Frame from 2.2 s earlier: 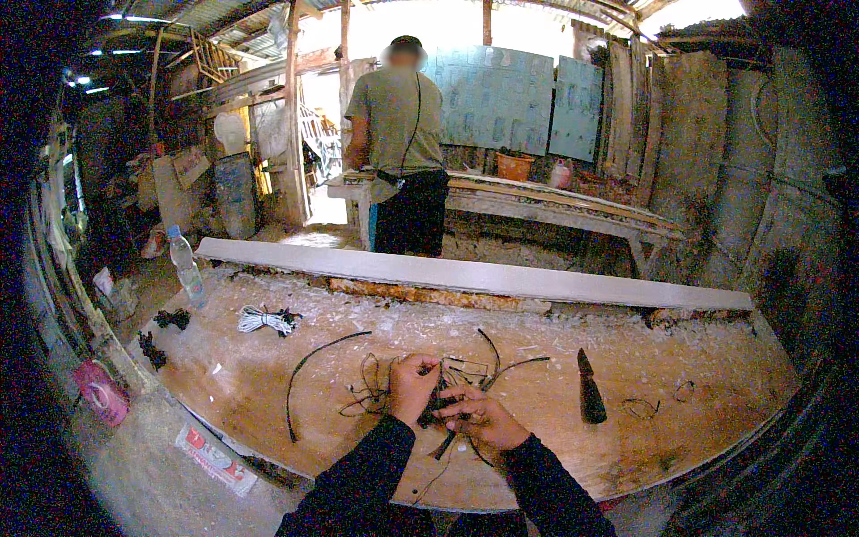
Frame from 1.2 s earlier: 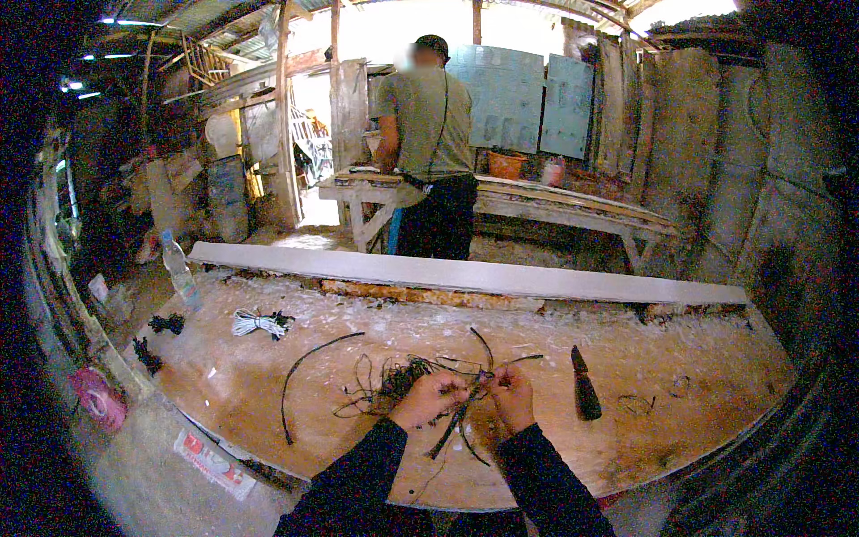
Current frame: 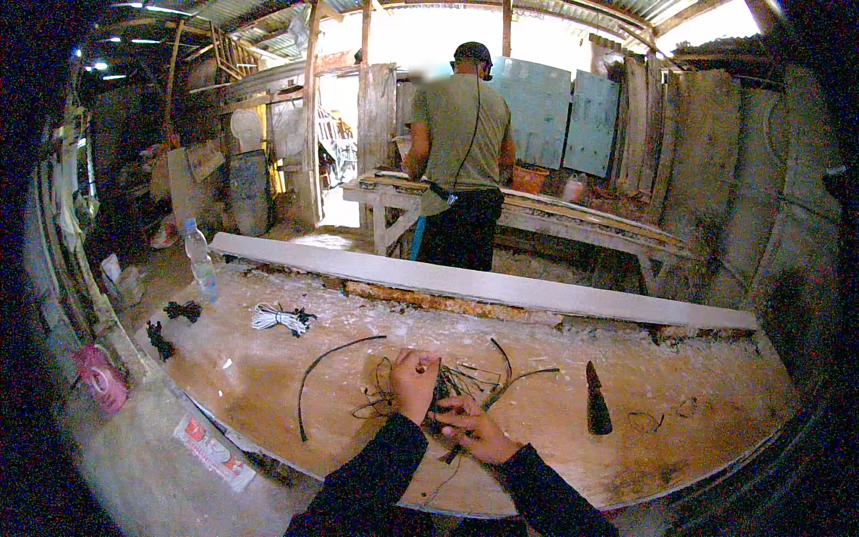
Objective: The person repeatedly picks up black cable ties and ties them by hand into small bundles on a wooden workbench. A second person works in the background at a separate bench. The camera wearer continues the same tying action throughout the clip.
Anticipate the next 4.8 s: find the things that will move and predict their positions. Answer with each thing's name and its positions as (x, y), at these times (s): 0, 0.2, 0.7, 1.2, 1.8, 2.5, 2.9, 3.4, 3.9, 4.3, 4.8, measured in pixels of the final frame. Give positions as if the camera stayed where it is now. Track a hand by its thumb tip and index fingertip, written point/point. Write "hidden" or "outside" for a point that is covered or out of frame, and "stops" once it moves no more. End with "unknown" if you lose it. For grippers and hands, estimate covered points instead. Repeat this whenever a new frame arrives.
thin black tie strands: (440, 387) (446, 387) (449, 394) (478, 387) (506, 395) (454, 385) (449, 385) (461, 392) (500, 398) (505, 399) (473, 380)
left hand: (435, 360)/(430, 359) (440, 362)/(434, 361) (444, 367)/(441, 363) (469, 384)/(469, 380) (503, 424)/(495, 429) (446, 365)/(433, 364) (438, 366)/(430, 366) (445, 371)/(441, 369) (497, 422)/(490, 422) (503, 430)/(499, 432) (448, 368)/(446, 368)
right hand: (444, 433)/(436, 419) (449, 433)/(440, 419) (450, 433)/(448, 420) (487, 394)/(493, 395) (513, 377)/(514, 372) (472, 412)/(467, 408) (468, 424)/(462, 413) (472, 417)/(480, 413) (504, 388)/(512, 389) (509, 381)/(510, 381) (496, 391)/(499, 393)

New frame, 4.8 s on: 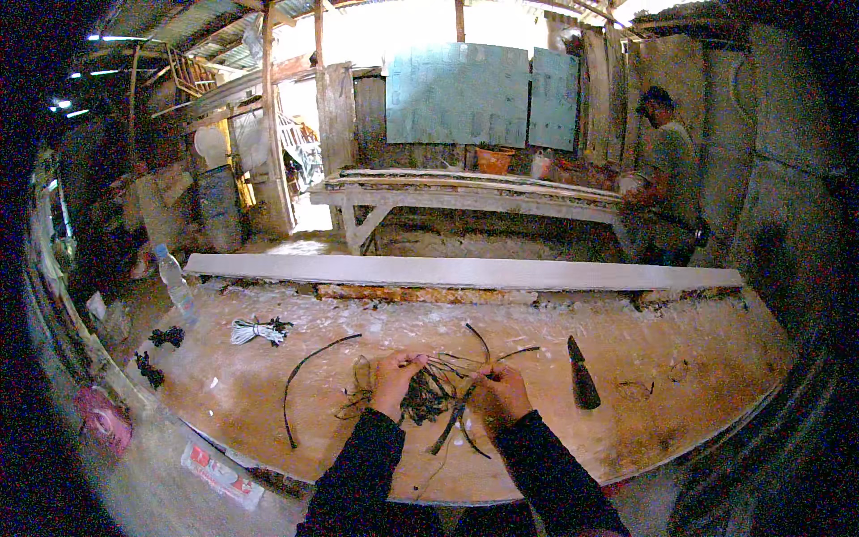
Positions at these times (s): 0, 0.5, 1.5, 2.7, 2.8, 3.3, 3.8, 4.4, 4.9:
thin black tie strands: (451, 368) (419, 375) (428, 371) hidden hidden hidden hidden hidden hidden
flat black tie strip: (474, 384) (474, 384) (475, 383) (458, 352) (463, 349) (478, 344) (462, 316) (444, 311) (441, 312)
left hand: (425, 358)/(423, 359) (401, 347)/(398, 355) (439, 367)/(434, 355) (402, 348)/(401, 348) (407, 349)/(406, 346) (408, 353)/(406, 349) (435, 364)/(430, 364) (438, 364)/(438, 362) (448, 370)/(449, 367)
right hand: (475, 376)/(479, 378) (439, 405)/(440, 408) (476, 396)/(473, 385) (518, 350)/(510, 364) (525, 344)/(518, 356) (557, 340)/(550, 344) (497, 363)/(491, 361) (468, 384)/(470, 382) (475, 375)/(476, 374)

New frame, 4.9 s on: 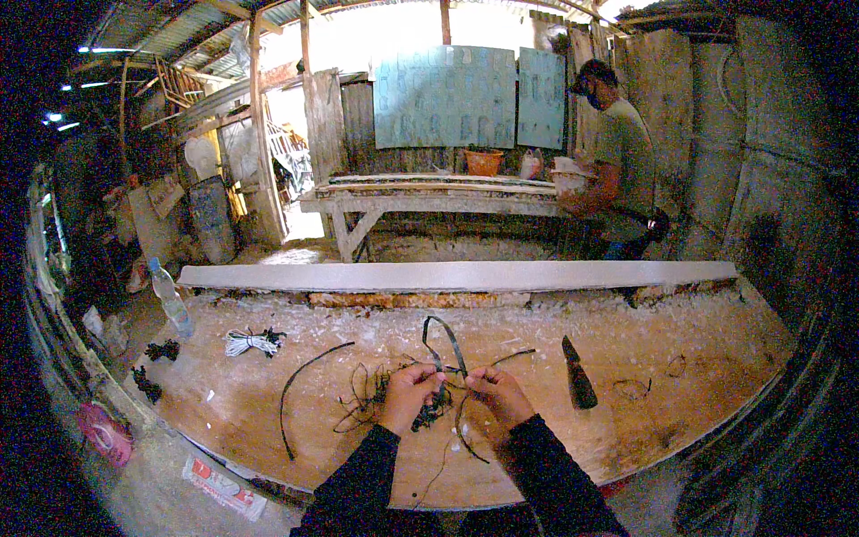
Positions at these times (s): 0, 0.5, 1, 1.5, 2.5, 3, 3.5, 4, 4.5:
flat black tie strip: (432, 318) (433, 328) (440, 332) (434, 333) (418, 338) (403, 331) (389, 338) (405, 338) (454, 314)
left hand: (442, 375)/(443, 373) (453, 386)/(453, 385) (451, 387)/(452, 385) (451, 387)/(454, 386) (440, 373)/(442, 376) (452, 385)/(451, 382) stops
right hand: (470, 380)/(470, 379) (463, 387)/(467, 385) (461, 389)/(463, 387) (456, 390)/(463, 391) (457, 393)/(458, 384) (465, 381)/(468, 381) (460, 385)/(458, 379) (460, 385)/(460, 384) (455, 386)/(448, 388)

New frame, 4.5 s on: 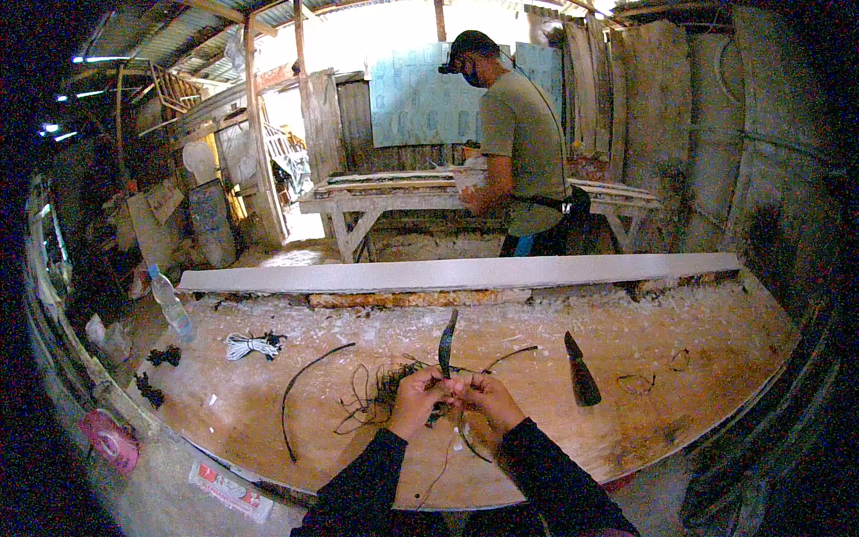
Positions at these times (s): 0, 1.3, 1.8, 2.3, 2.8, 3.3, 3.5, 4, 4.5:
flat black tie strip: (454, 313) (464, 332) (471, 340) (488, 358) (461, 377) (481, 362) (488, 357) (482, 361) (461, 381)
left hand: (452, 381)/(452, 381) (451, 383)/(446, 379) (452, 387)/(453, 381) (448, 383)/(448, 372) (457, 390)/(444, 366) (455, 385)/(437, 356) (452, 382)/(432, 351) (452, 387)/(448, 377) (455, 384)/(455, 378)
right hand: (456, 386)/(449, 387) (462, 386)/(460, 382) (463, 397)/(456, 384) (464, 396)/(460, 385) stops

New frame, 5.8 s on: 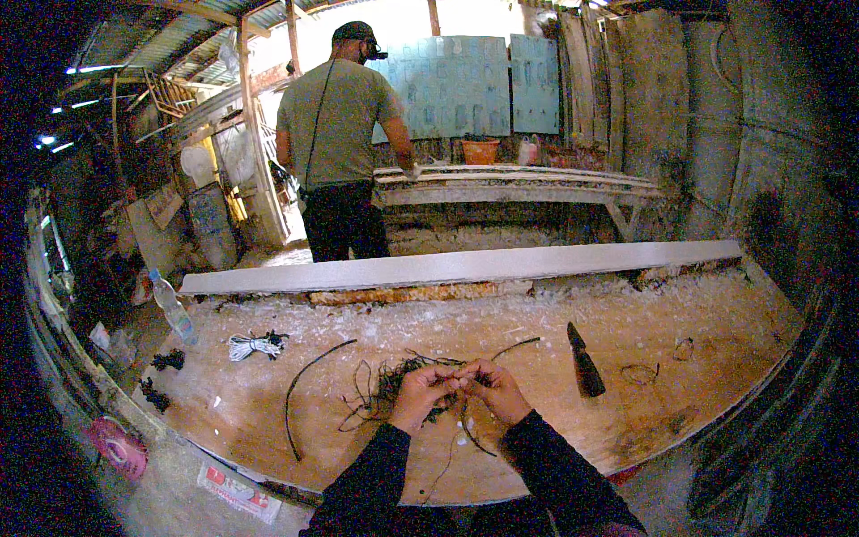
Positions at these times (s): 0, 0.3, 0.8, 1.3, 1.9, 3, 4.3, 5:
flat black tie strip: (458, 379) (455, 382) (465, 410) (468, 403) (469, 400) (472, 420) (457, 359) (455, 363)
left hand: (458, 381)/(459, 379) (456, 382)/(457, 379) (452, 413)/(454, 411) (460, 390)/(461, 391) (470, 394)/(465, 400) (459, 416)/(459, 421) (432, 364)/(430, 361) (436, 365)/(432, 370)
right hand: (464, 381)/(461, 379) (463, 383)/(460, 380) (475, 412)/(482, 394) (471, 390)/(476, 383) (470, 382)/(469, 380) (471, 411)/(481, 398) (498, 354)/(487, 346) (481, 377)/(479, 358)

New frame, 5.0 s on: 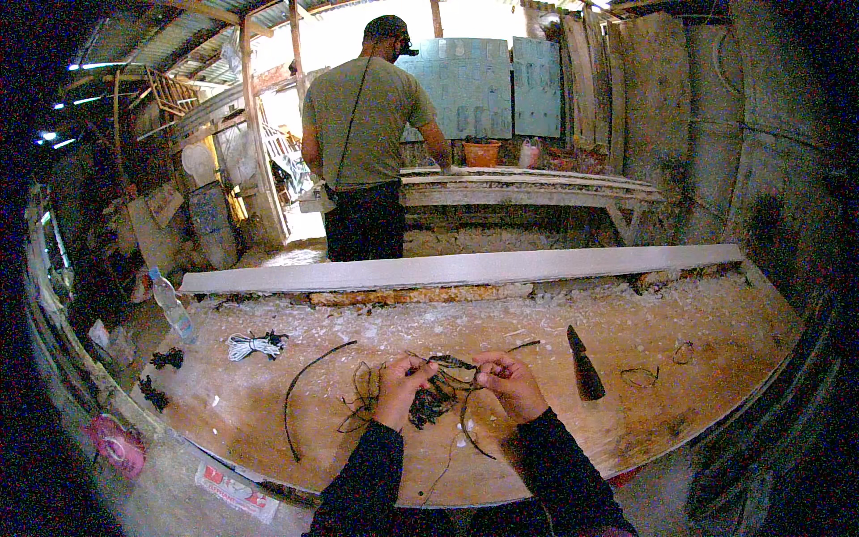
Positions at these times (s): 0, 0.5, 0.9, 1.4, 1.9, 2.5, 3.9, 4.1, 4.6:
flat black tie strip: (455, 365) (483, 391) (458, 371) (430, 377) (437, 376) (470, 378) (440, 381) (453, 378) (465, 377)
left hand: (435, 366)/(432, 372) (471, 429)/(460, 423) (438, 374)/(429, 377) (411, 358)/(406, 357) (419, 366)/(416, 363) (459, 399)/(456, 400) (424, 373)/(420, 370) (441, 378)/(433, 380) (457, 396)/(446, 395)
right hand: (480, 379)/(478, 361) (481, 371)/(483, 353) (485, 366)/(485, 362) (458, 400)/(453, 401) (459, 409)/(458, 403) (480, 374)/(485, 368) (464, 408)/(456, 405) (472, 399)/(474, 395) (481, 372)/(480, 365)

